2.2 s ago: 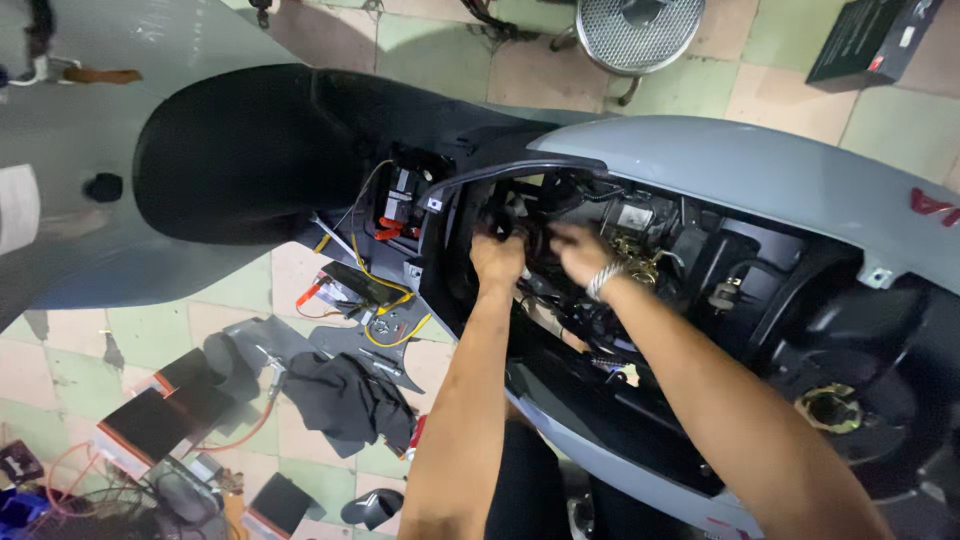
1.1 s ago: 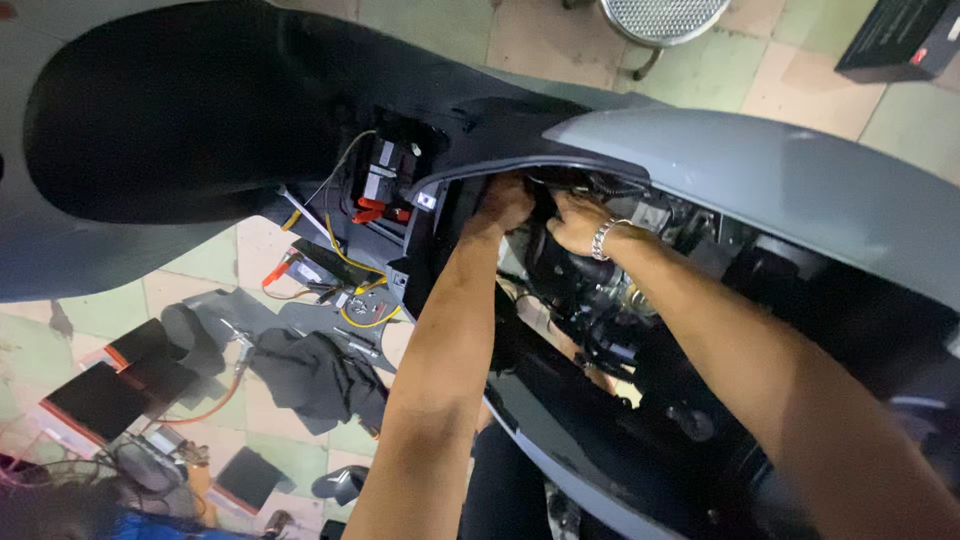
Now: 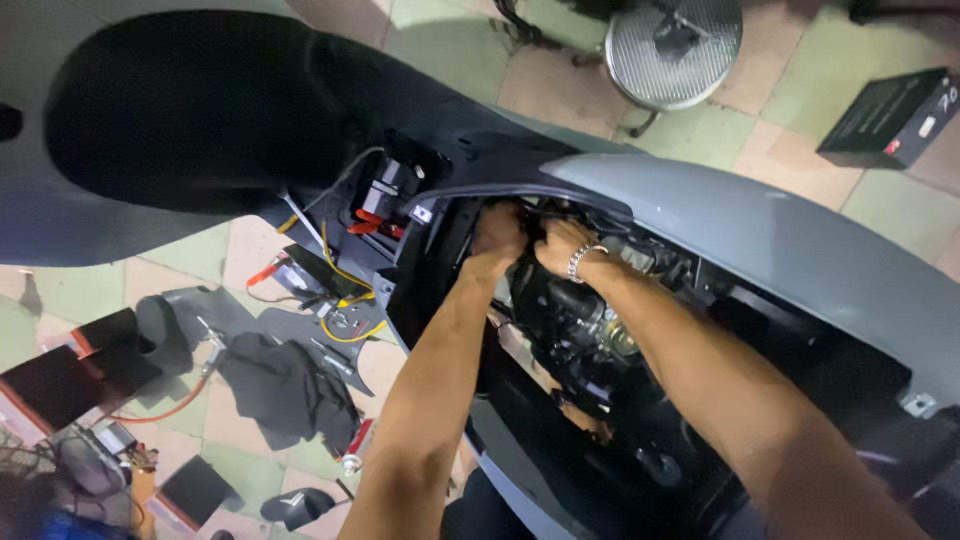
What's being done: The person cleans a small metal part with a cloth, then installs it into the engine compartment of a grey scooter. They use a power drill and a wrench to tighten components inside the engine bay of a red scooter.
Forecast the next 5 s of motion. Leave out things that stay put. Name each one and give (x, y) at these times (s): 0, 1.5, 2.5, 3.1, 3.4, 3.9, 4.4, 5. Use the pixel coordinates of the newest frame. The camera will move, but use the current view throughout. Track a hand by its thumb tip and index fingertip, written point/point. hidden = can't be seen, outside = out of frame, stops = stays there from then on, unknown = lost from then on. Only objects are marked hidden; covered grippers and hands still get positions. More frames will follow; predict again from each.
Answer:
left hand: (522, 223)/(520, 217) (509, 224)/(497, 212) (522, 207)/(516, 196) (519, 218)/(513, 212) (524, 211)/(520, 199) (531, 212)/(529, 198) (519, 220)/(512, 201) (527, 211)/(522, 194)
right hand: (539, 241)/(545, 229) (537, 235)/(534, 216) (550, 259)/(544, 227) (536, 238)/(539, 225) (533, 245)/(538, 239) (549, 239)/(550, 221) (546, 260)/(552, 227) (543, 256)/(548, 232)

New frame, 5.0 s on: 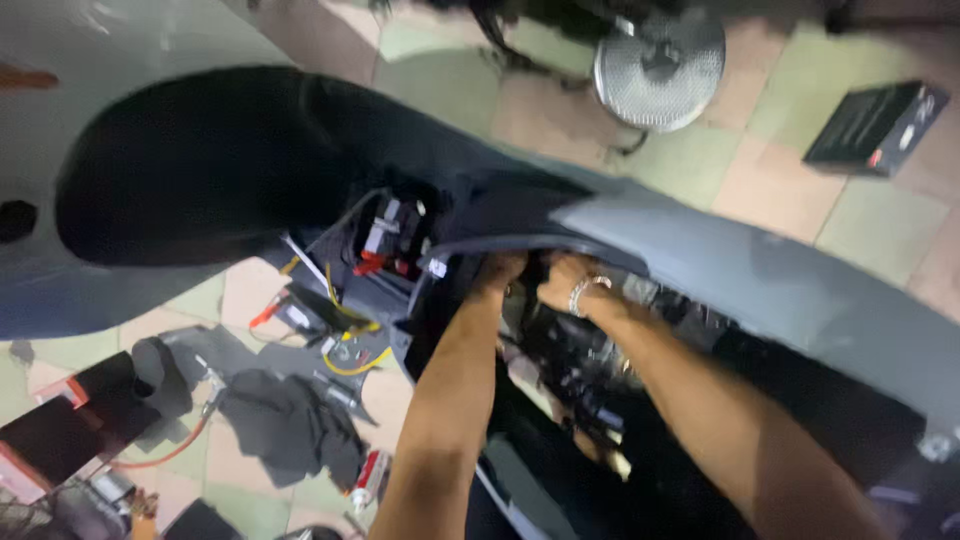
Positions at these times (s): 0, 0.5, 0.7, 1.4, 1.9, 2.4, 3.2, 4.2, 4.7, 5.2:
left hand: (526, 240)/(520, 223) (534, 282)/(518, 264) (366, 416)/(384, 388) unknown
right hand: (547, 287)/(549, 262) (525, 352)/(534, 335) (383, 503)/(373, 444) outside outside (262, 74)/outside (119, 102)/(178, 41) (15, 2)/outside unknown

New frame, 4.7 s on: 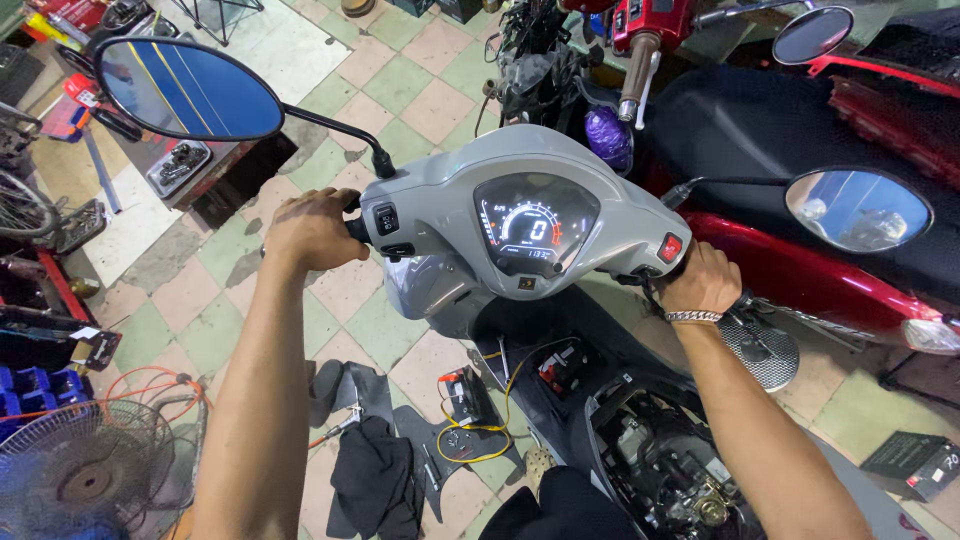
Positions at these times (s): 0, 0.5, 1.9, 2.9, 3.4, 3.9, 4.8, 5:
left hand: (359, 255)/(357, 204) (361, 254)/(356, 201) (358, 252)/(350, 197) outside outside outside outside outside
right hand: (656, 263)/(680, 245) (664, 260)/(682, 241) (669, 277)/(683, 251) outside outside outside outside outside

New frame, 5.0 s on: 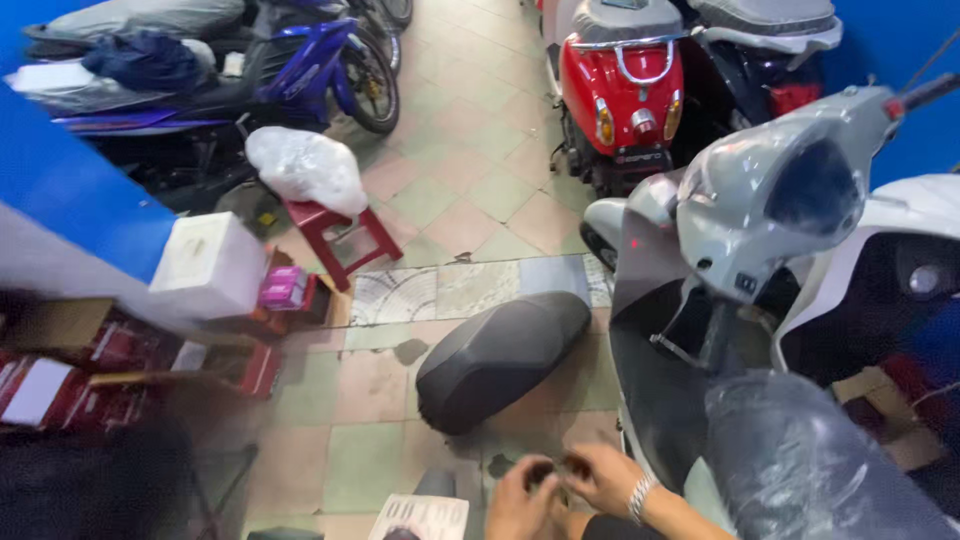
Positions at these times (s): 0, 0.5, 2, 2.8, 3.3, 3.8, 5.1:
plastic-wrapped scooter seat with attached storage bin: (622, 19) (622, 19) (622, 19) (622, 19) (622, 19) (622, 19) outside
left hand: (554, 478)/(547, 464) (531, 291)/(531, 290) outside outside outside outside outside
right hand: (569, 483)/(570, 465) (560, 327)/(557, 319) outside outside/(617, 1) outside/(621, 7) outside outside

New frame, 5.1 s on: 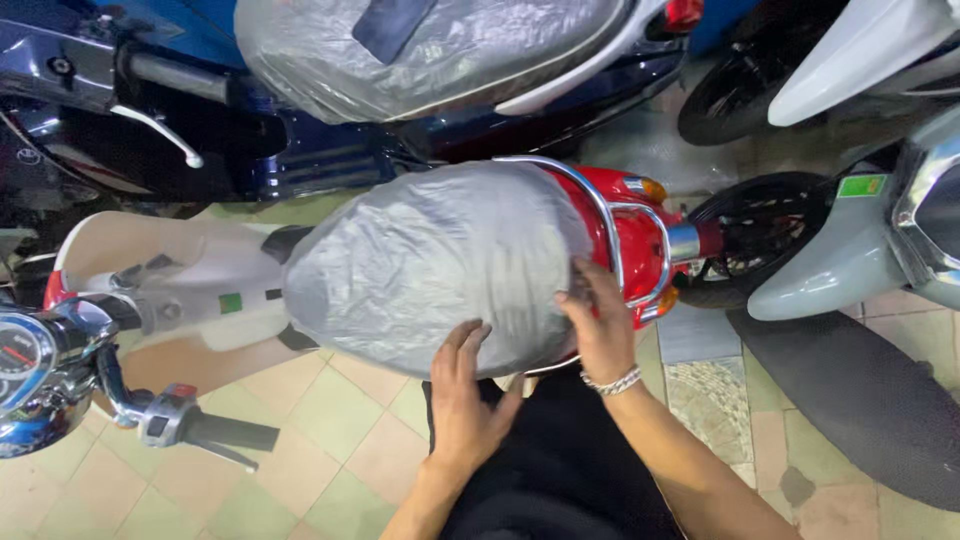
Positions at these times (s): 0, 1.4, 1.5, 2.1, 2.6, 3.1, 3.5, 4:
plastic-wrapped scooter seat with attached storage bin: (438, 270) (327, 351) (335, 364) outside outside (386, 441) (387, 414) (385, 409)
left hand: (519, 374)/(482, 324) (177, 501)/(10, 509) (182, 504)/(18, 516) outside outside (410, 512)/(371, 507) (470, 454)/(440, 436) (469, 444)/(450, 439)
right hand: (560, 295)/(577, 258) (601, 330)/(624, 270) (619, 356)/(649, 286) (620, 513)/(616, 424) (547, 509)/(542, 467) (476, 421)/(478, 421) (479, 411)/(482, 425) (470, 432)/(487, 423)

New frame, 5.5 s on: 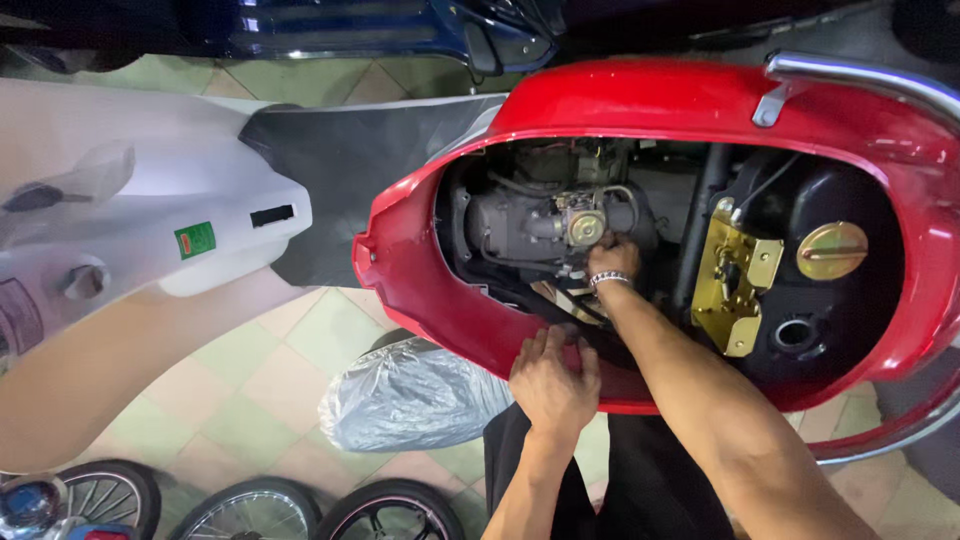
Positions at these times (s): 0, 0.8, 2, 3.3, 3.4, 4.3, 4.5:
left hand: (582, 344)/(571, 339) (582, 360)/(554, 316) (557, 257)/(568, 257) (409, 215)/(415, 210) (405, 214)/(411, 208) outside outside
right hand: (607, 232)/(608, 240) (592, 327)/(592, 324) (617, 348)/(613, 331) (487, 354)/(492, 326) (491, 355)/(496, 326) outside outside

